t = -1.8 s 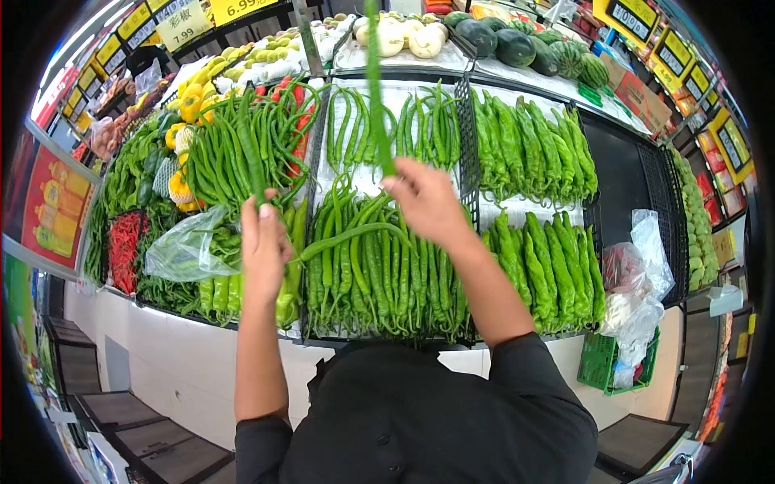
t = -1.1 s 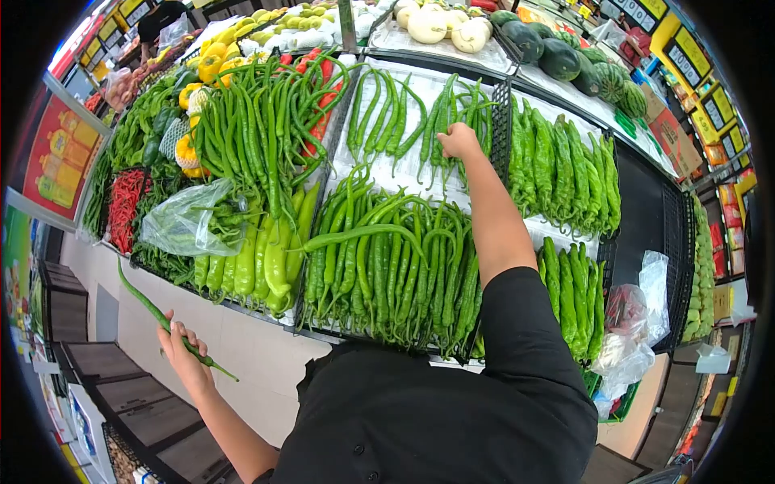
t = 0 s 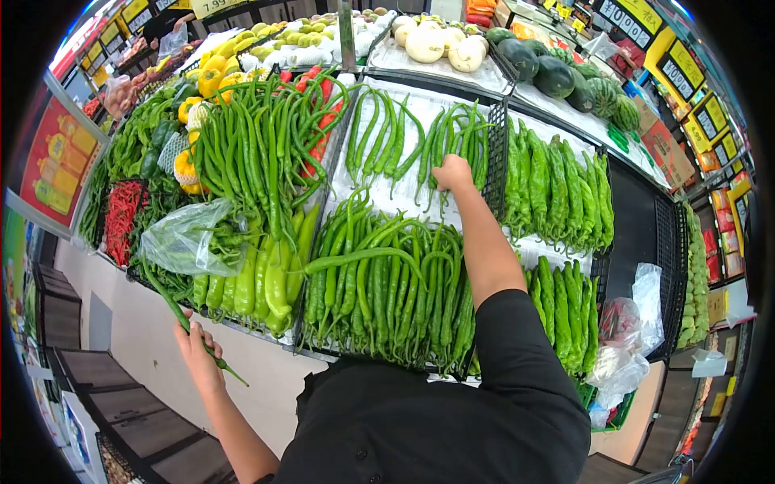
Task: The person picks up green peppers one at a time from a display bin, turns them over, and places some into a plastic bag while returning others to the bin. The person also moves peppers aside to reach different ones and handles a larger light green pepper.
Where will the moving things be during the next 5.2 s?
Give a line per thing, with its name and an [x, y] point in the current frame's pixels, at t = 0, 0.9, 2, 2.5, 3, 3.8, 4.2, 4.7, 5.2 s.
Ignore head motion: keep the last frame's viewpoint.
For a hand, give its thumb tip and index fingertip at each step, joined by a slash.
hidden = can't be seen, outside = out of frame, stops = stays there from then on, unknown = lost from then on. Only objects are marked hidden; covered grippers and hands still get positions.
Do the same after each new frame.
long green pepper: [183, 319] [185, 321] [430, 136] [432, 141] [432, 141] hidden hidden hidden hidden
left hand: [193, 323]/[189, 312] [193, 324]/[189, 309] [246, 315]/[250, 291] [234, 338]/[233, 322] [245, 322]/[247, 309] [215, 311]/[221, 299] [151, 251]/[158, 238] [229, 168]/[217, 157] [227, 156]/[212, 136]
right hand: [439, 171]/[442, 179] [433, 160]/[447, 157] [420, 158]/[422, 162] [413, 161]/[423, 161] [412, 164]/[427, 155] [460, 179]/[464, 161] [484, 302]/[485, 273] [365, 342]/[370, 310] [298, 352]/[307, 325]

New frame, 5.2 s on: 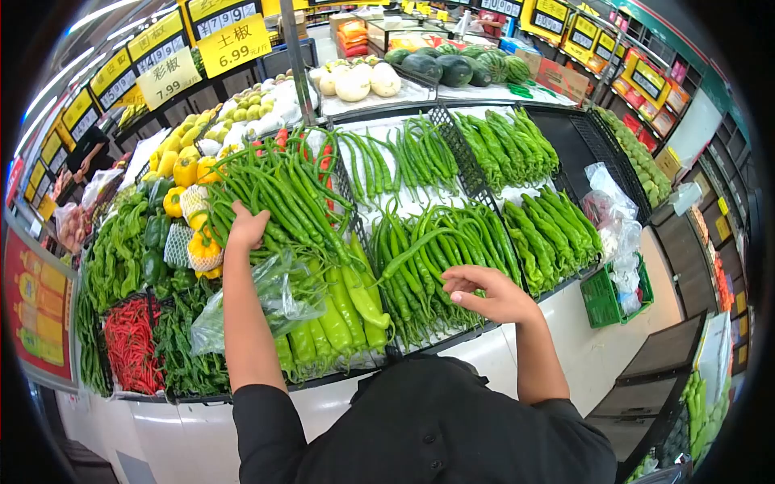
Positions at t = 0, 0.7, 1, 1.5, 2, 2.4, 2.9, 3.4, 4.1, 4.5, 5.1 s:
long green pepper: hidden hidden [319, 209] [316, 210] [351, 220] [316, 261] [423, 117] [363, 155] [344, 170] [344, 166] [342, 164]
long green pepper: hidden hidden hidden hidden [254, 239] [296, 269] [265, 319] [297, 359] [305, 308] [303, 304] [326, 239]
left hand: [265, 212]/[234, 204] [217, 230]/[209, 215] [224, 245]/[216, 226] [245, 246]/[232, 229] [235, 244]/[211, 228] [354, 290]/[371, 277] [315, 320]/[327, 320] [326, 354]/[336, 352] [340, 330]/[349, 329] [337, 327]/[346, 326] [351, 261]/[361, 264]
right hand: [454, 297]/[446, 277] [395, 293]/[388, 271] [342, 256]/[347, 231] [335, 251]/[342, 236] [372, 273]/[370, 260] [363, 312]/[357, 289] [437, 146]/[430, 143] [363, 156]/[365, 158] [341, 182]/[353, 182] [346, 184]/[354, 177] [389, 244]/[372, 231]

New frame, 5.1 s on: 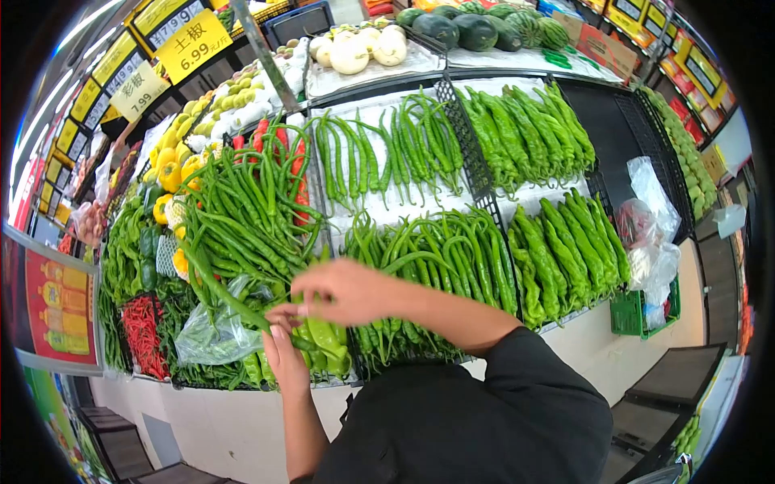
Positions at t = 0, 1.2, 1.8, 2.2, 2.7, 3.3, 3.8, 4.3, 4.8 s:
long green pepper: [240, 309] [338, 145] [330, 153] [328, 155] [328, 155] [328, 155] [328, 155] hidden hidden
curved green pepper: hidden hidden hidden hidden hidden hidden [186, 246] [161, 240] [169, 261]
long hooked green pepper: hidden hidden hidden hidden hidden hidden [190, 237] [174, 244] [174, 240]
left hand: [272, 324]/[287, 323] [254, 350]/[266, 337] [258, 350]/[269, 338] [255, 352]/[266, 339] [253, 357]/[264, 344] [192, 340]/[192, 332] [215, 271]/[197, 267] [168, 250]/[165, 252] [177, 281]/[168, 282]
right hand: [307, 314]/[294, 292] [336, 168]/[344, 157] [334, 185]/[342, 166] [336, 185]/[341, 168] [341, 187]/[331, 180] [328, 186]/[324, 181] [376, 285]/[367, 272] [383, 306]/[375, 291] [381, 315]/[374, 302]

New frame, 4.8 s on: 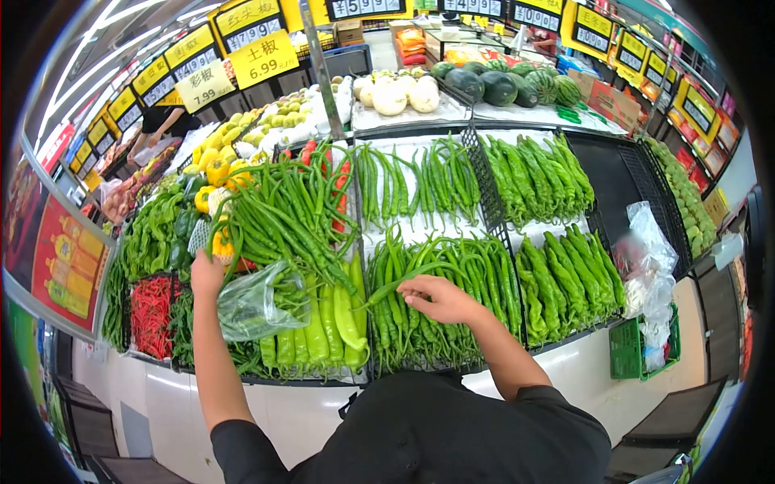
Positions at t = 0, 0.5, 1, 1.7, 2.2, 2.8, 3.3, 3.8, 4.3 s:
curved green pepper: [212, 236] [146, 261] [344, 240] [432, 165] [391, 162] [381, 174] [378, 173] [378, 175] [383, 162]
long hooked green pepper: [222, 218] [147, 243] [339, 192] [271, 242] [204, 305] [214, 301] [220, 304] [228, 309] [233, 311]
slender green pepper: [237, 248] [226, 279] stops
left hand: [215, 255]/[205, 255] [164, 279]/[162, 282] [343, 284]/[326, 270] [329, 308]/[302, 288] [271, 356]/[246, 348] [274, 349]/[251, 341] [277, 352]/[255, 345] stops
right hand: [409, 298]/[403, 289] [404, 306]/[396, 295] [342, 305]/[334, 280] [418, 174]/[421, 189] [379, 174]/[390, 178] [374, 191]/[383, 191] [373, 197]/[379, 194] [374, 199]/[382, 197] [379, 169]/[378, 172]

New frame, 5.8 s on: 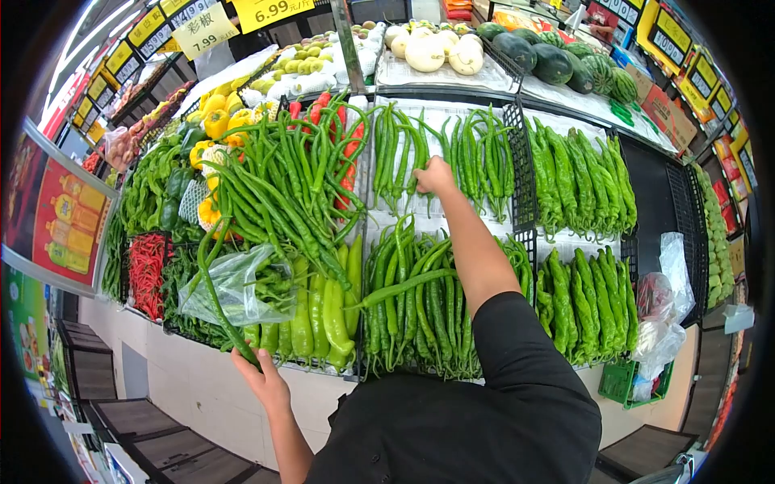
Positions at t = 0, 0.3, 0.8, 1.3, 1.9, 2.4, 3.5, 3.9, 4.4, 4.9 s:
long hooked green pepper: [216, 305] [223, 280] [394, 168] [460, 92] [405, 124] [400, 130] [402, 148] stops
left hand: [258, 351]/[244, 340] [266, 336]/[258, 320] [397, 286]/[386, 247] [306, 329]/[301, 305] [302, 329]/[297, 310] [304, 330]/[300, 309] [299, 342]/[293, 320] [293, 347]/[286, 326] [230, 271]/[229, 259] [275, 219]/[272, 210]
right hand: [416, 172]/[430, 166] [416, 154]/[420, 148] [378, 255]/[377, 246] [436, 115]/[440, 124] [390, 145]/[403, 152] [387, 154]/[402, 160] [410, 176]/[414, 173] [407, 184]/[411, 177] [407, 193]/[408, 181] [388, 337]/[382, 320]

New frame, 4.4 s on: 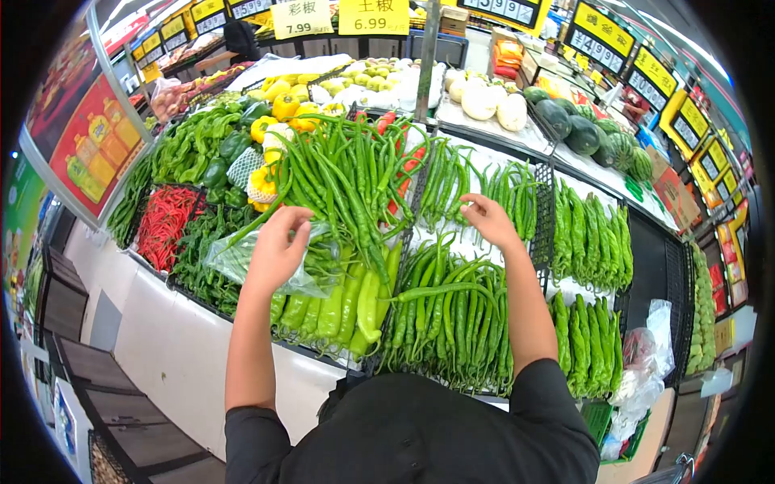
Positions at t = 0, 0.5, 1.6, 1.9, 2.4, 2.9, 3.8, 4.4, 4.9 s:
long green pepper: hidden [348, 201] [393, 254] [515, 165] [484, 152] [465, 174] [457, 181] stops
long green pepper: hidden [326, 208] [377, 254] [307, 294] [273, 314] [284, 290] [284, 298] [342, 270] [502, 314]
left hand: [307, 226]/[308, 216] [342, 201]/[338, 194] [391, 288]/[397, 256] [320, 308]/[311, 274] [290, 325]/[277, 300] [303, 312]/[291, 286] [303, 314]/[290, 288] [353, 289]/[335, 252] [507, 321]/[510, 310]
right hand: [463, 210]/[462, 202] [428, 323]/[424, 309] [407, 316]/[415, 304] [497, 193]/[498, 199] [466, 168]/[472, 173] [448, 192]/[457, 195] [451, 206]/[456, 203] [462, 232]/[460, 221] [456, 370]/[455, 352]

